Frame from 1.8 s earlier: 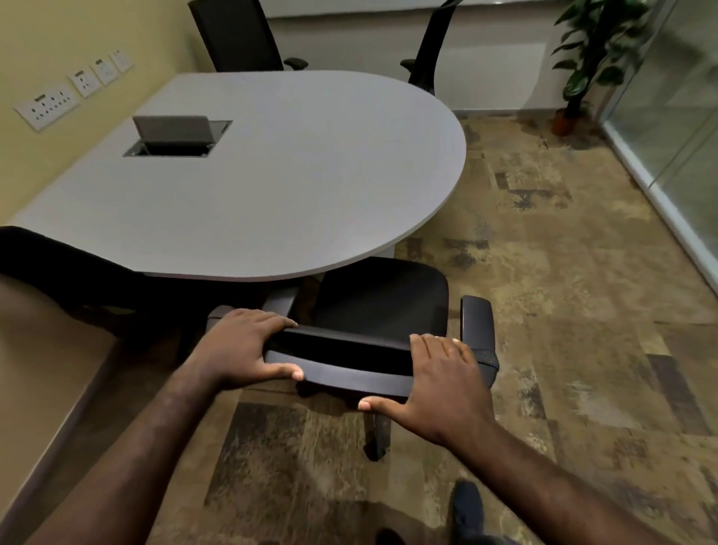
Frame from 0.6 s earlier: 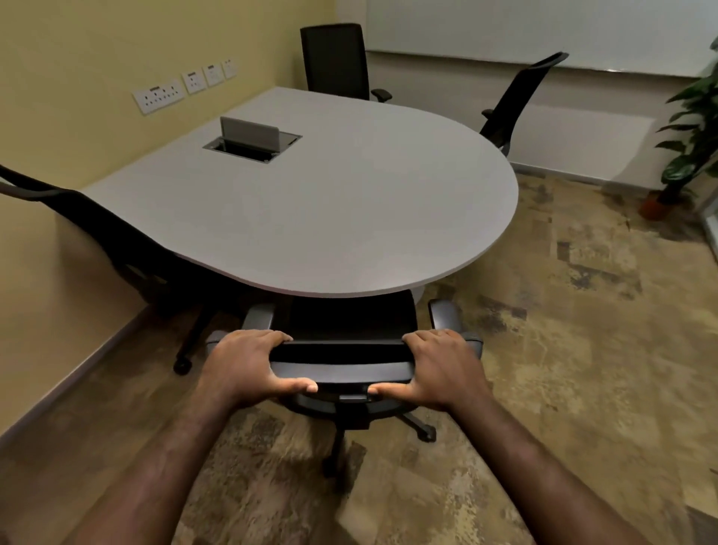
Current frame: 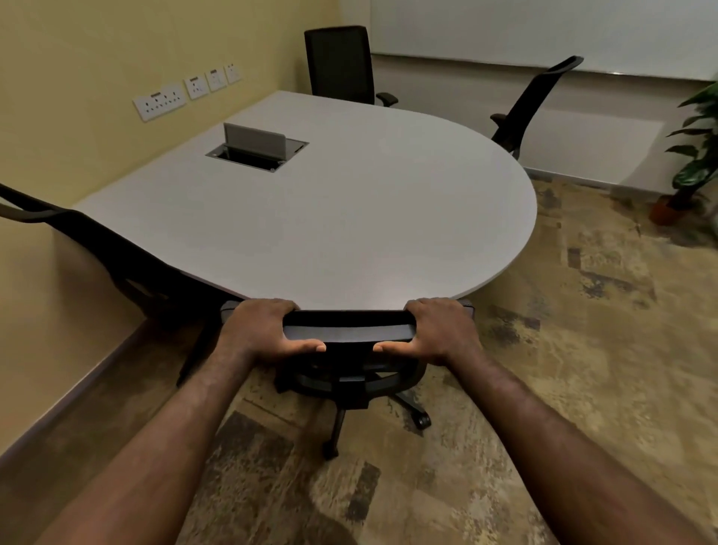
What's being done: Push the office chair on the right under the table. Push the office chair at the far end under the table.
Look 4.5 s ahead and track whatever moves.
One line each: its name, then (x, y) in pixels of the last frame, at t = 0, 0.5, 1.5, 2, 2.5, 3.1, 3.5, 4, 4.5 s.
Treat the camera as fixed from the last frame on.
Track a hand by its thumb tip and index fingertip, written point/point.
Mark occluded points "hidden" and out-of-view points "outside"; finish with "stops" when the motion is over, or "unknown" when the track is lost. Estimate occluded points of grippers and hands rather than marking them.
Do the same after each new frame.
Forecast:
black mesh-back office chair: (350, 351) (350, 332) (349, 328) (354, 337) stops
left hand: (325, 342)/(298, 310) (311, 299)/(290, 278) (300, 297)/(284, 273) (327, 277)/(322, 229) (529, 239)/(514, 181) (686, 204)/(654, 160) (666, 158)/(633, 133) (664, 144)/(639, 124) (654, 118)/(623, 104)
right hand: (376, 343)/(416, 326) (355, 300)/(395, 289) (344, 301)/(380, 278) (380, 295)/(417, 241) (617, 245)/(671, 197) outside outside outside (717, 110)/(710, 104)

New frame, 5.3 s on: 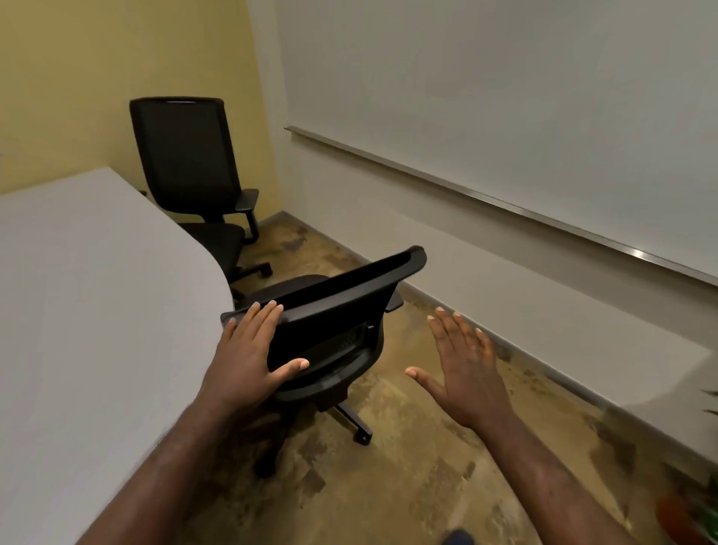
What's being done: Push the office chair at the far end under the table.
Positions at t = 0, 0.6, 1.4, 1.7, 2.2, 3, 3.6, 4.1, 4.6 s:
black mesh-back office chair: (325, 331) (331, 327) (353, 305) (358, 295) (361, 293) (362, 291) (338, 279) (295, 279) (261, 283)
left hand: (305, 358)/(281, 302) (347, 306)/(321, 314) (409, 263)/(384, 282) (419, 247)/(398, 269) (419, 243)/(402, 265) (421, 237)/(408, 255) (391, 218)/(383, 240) (337, 214)/(330, 236) (294, 209)/(286, 234)
right hand: (412, 365)/(431, 314) (409, 298)/(403, 264) (411, 232)/(420, 233) (425, 231)/(425, 223) (425, 228)/(423, 217) (408, 216)/(408, 211) (373, 202)/(375, 199) (317, 199)/(323, 195) (268, 200)/(276, 196)

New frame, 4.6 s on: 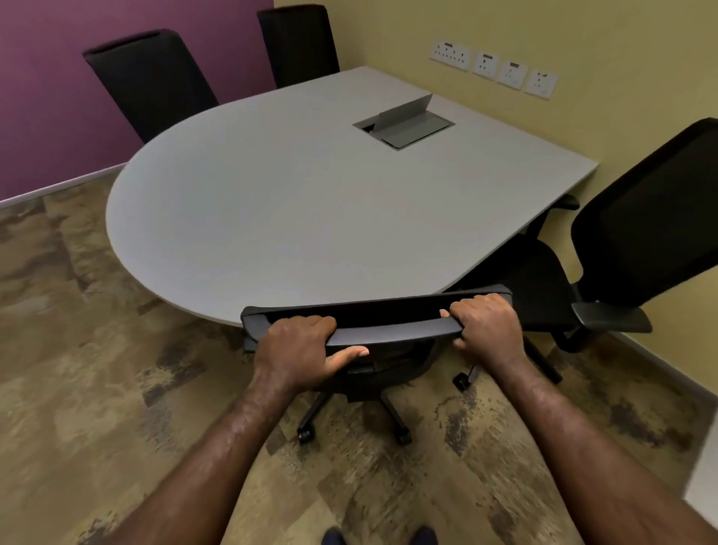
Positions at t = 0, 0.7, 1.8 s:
black mesh-back office chair: (376, 343) (399, 310) (417, 313)
left hand: (364, 344)/(324, 340) (391, 307)/(353, 310) (409, 310)/(370, 312)
right hand: (448, 314)/(459, 324) (460, 271)/(470, 281) (478, 286)/(483, 282)

